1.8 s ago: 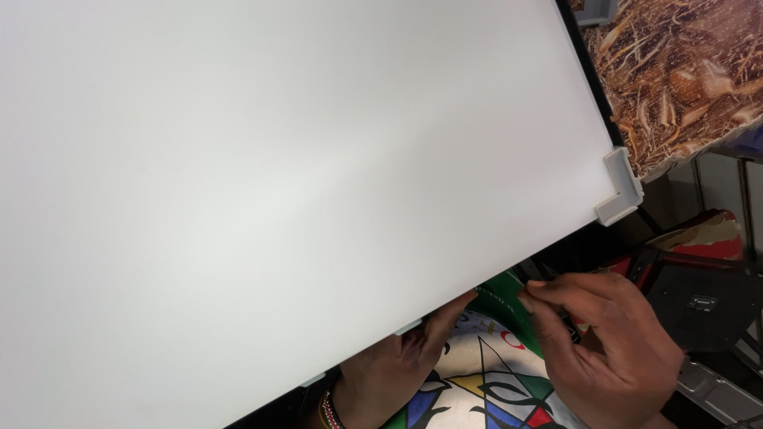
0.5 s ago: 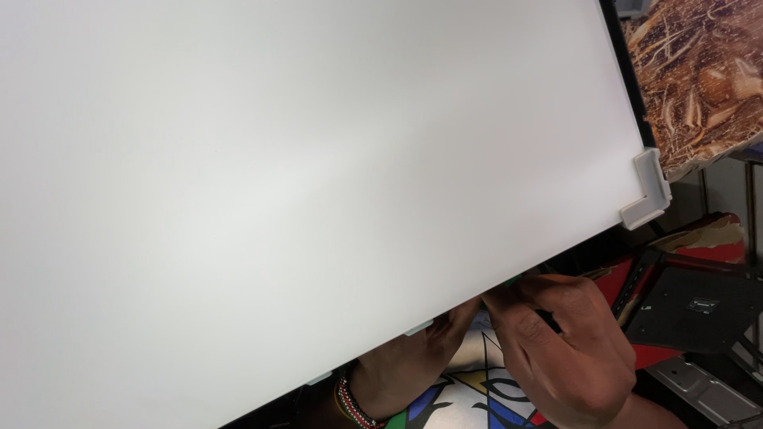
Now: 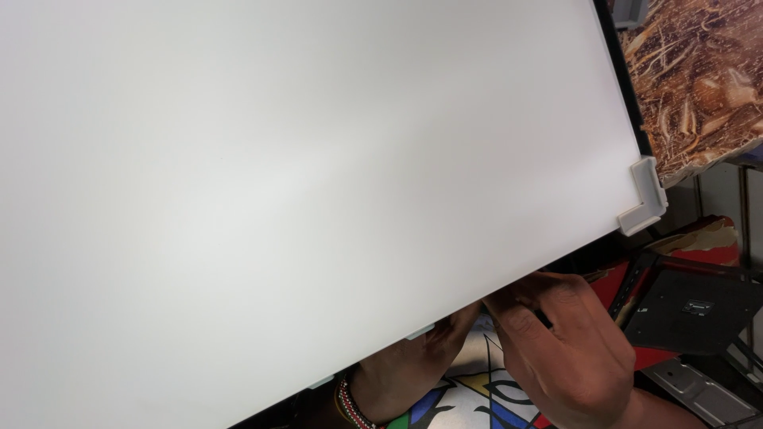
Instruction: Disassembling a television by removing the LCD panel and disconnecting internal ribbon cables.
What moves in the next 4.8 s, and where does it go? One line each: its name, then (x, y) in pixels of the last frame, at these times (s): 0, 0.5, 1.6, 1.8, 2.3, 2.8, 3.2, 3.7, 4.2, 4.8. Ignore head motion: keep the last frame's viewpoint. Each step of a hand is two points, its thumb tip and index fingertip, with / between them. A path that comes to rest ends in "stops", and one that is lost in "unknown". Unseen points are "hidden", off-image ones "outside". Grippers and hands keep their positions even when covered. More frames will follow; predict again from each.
grey L-shaped plastic corner bracket: hidden hidden hidden hidden hidden hidden hidden (485, 283) (480, 276) (473, 327)
thin metal prying tool: hidden hidden hidden hidden hidden hidden hidden (526, 308) (629, 290) (576, 315)
left hand: (458, 287)/(471, 266) (462, 289)/(478, 271) (453, 288)/(463, 271) (450, 287)/(459, 271) (448, 285)/(459, 272) (441, 290)/(452, 281) (452, 280)/(464, 265) (457, 298)/(436, 263) (494, 273)/(471, 256) (474, 337)/(440, 315)
right hand: (504, 294)/(483, 277) (509, 314)/(491, 296) (520, 315)/(503, 293) (524, 316)/(505, 292) (524, 314)/(506, 289) (523, 309)/(511, 287) (514, 313)/(514, 289) (552, 346)/(550, 316) (650, 309)/(654, 296) (592, 312)/(590, 304)

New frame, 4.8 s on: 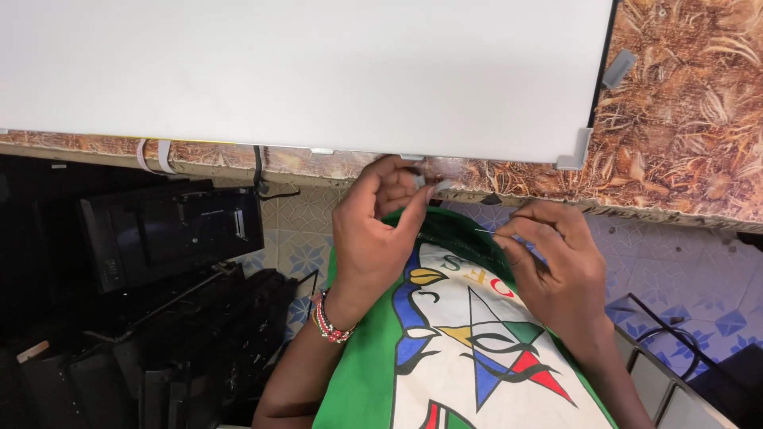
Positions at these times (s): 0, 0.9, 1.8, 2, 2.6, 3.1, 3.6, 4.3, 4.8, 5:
grey L-shaped plastic corner bracket: (432, 185) (419, 189) (411, 194) (414, 194) (414, 193) (410, 192) (408, 185) stops
thin metal prying tool: (489, 232) (438, 196) (433, 197) (434, 196) (442, 198) (430, 196) hidden hidden hidden hidden
left hand: (428, 190)/(415, 167) (409, 186)/(419, 165) (393, 183)/(425, 159) (392, 183)/(425, 163) (391, 182)/(423, 161) (390, 182)/(424, 161) (399, 182)/(420, 167) stops
right hand: (500, 233)/(502, 227) (456, 201)/(445, 191) (448, 208)/(438, 200) (448, 202)/(442, 204) (455, 202)/(449, 206) (442, 199)/(435, 201) (439, 201)/(430, 200) (432, 200)/(425, 199) (439, 196)/(421, 198) (438, 197)/(420, 194)

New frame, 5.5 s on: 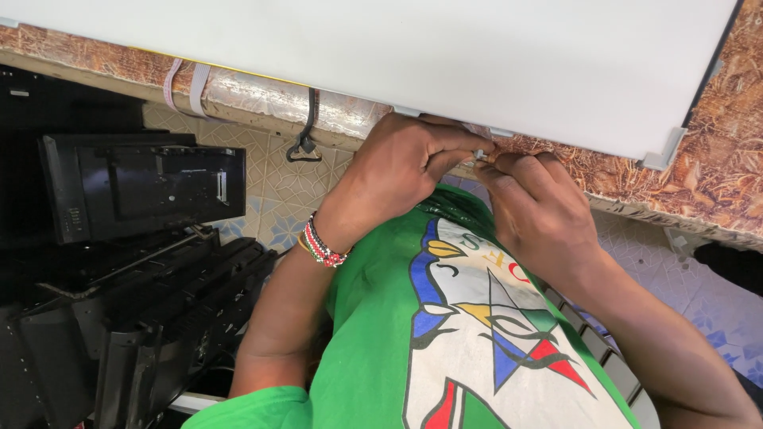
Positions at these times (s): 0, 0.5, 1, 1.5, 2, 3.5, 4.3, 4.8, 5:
grey L-shaped plastic corner bracket: (479, 157) (478, 160) (480, 160) (481, 158) (479, 159) (506, 206) (611, 272) (602, 260) (595, 257)
thin metal prying tool: hidden hidden hidden hidden hidden hidden (662, 265) (642, 247) (641, 247)
left hand: (473, 153)/(493, 146) (474, 153)/(493, 146) (475, 156)/(494, 146) (471, 155)/(495, 147) (470, 157)/(498, 146) (490, 212)/(499, 193) (588, 309)/(603, 299) (559, 295)/(598, 295) (561, 290)/(590, 289)
right hand: (503, 181)/(481, 170) (510, 184)/(488, 177) (503, 179)/(484, 172) (505, 181)/(484, 174) (518, 185)/(492, 179) (595, 240)/(594, 225) (622, 280)/(617, 271) (616, 266)/(596, 271) (620, 268)/(593, 269)

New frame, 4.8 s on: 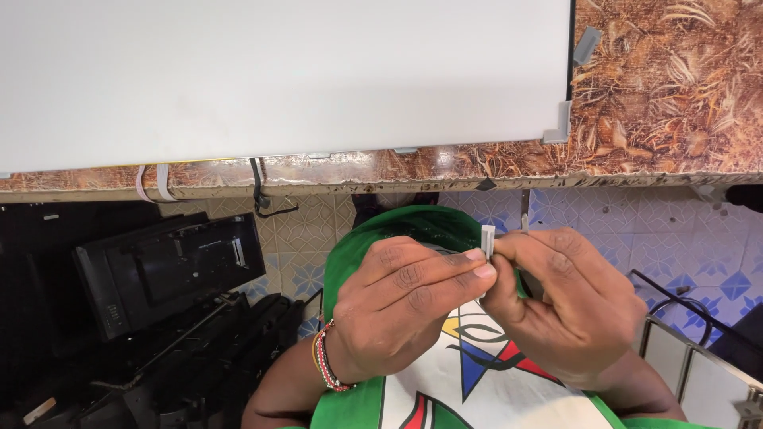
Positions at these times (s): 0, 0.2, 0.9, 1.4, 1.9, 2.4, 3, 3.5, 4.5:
grey L-shaped plastic corner bracket: (488, 243) (484, 242) (484, 235) (487, 241) (479, 239) (479, 248) (469, 242) (465, 251) (425, 272)
thin metal prying tool: (525, 223) (522, 223) (515, 220) (512, 219) (506, 220) (503, 232) (494, 224) (481, 233) (515, 232)
left hand: (452, 284)/(484, 275) (459, 278)/(481, 272) (461, 271)/(482, 264) (456, 289)/(488, 272) (457, 273)/(477, 267) (460, 278)/(472, 271) (447, 273)/(473, 264) (452, 277)/(460, 268) (412, 286)/(410, 268)
right hand: (504, 246)/(498, 253) (504, 246)/(495, 252) (496, 242)/(494, 248) (499, 238)/(492, 251) (493, 242)/(485, 247) (484, 267)/(485, 260) (493, 240)/(481, 258) (491, 255)/(478, 266) (525, 254)/(518, 273)

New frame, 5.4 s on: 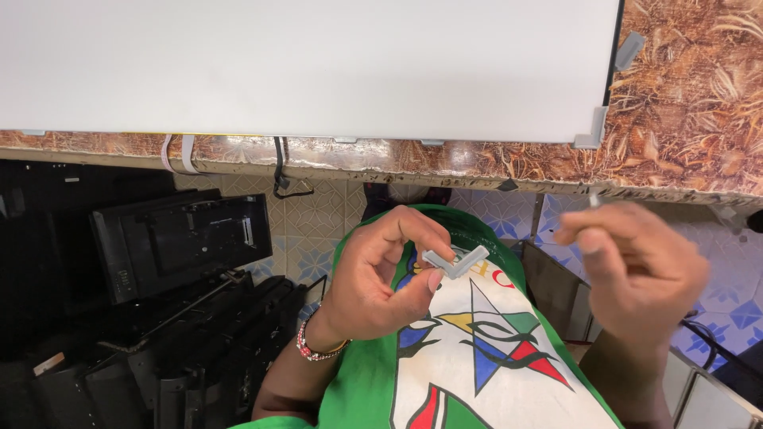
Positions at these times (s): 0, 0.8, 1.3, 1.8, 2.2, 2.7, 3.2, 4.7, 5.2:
grey L-shaped plastic corner bracket: (457, 266) (469, 256) (388, 272) (9, 187) outside outside outside outside outside
left hand: (439, 273)/(445, 256) (475, 265)/(475, 261) (386, 285)/(395, 281) outside/(34, 199) outside outside outside outside outside
right hand: (585, 230)/(569, 221) (550, 209)/(536, 200) (549, 155)/(562, 160) (296, 210)/(295, 176) outside outside outside outside outside

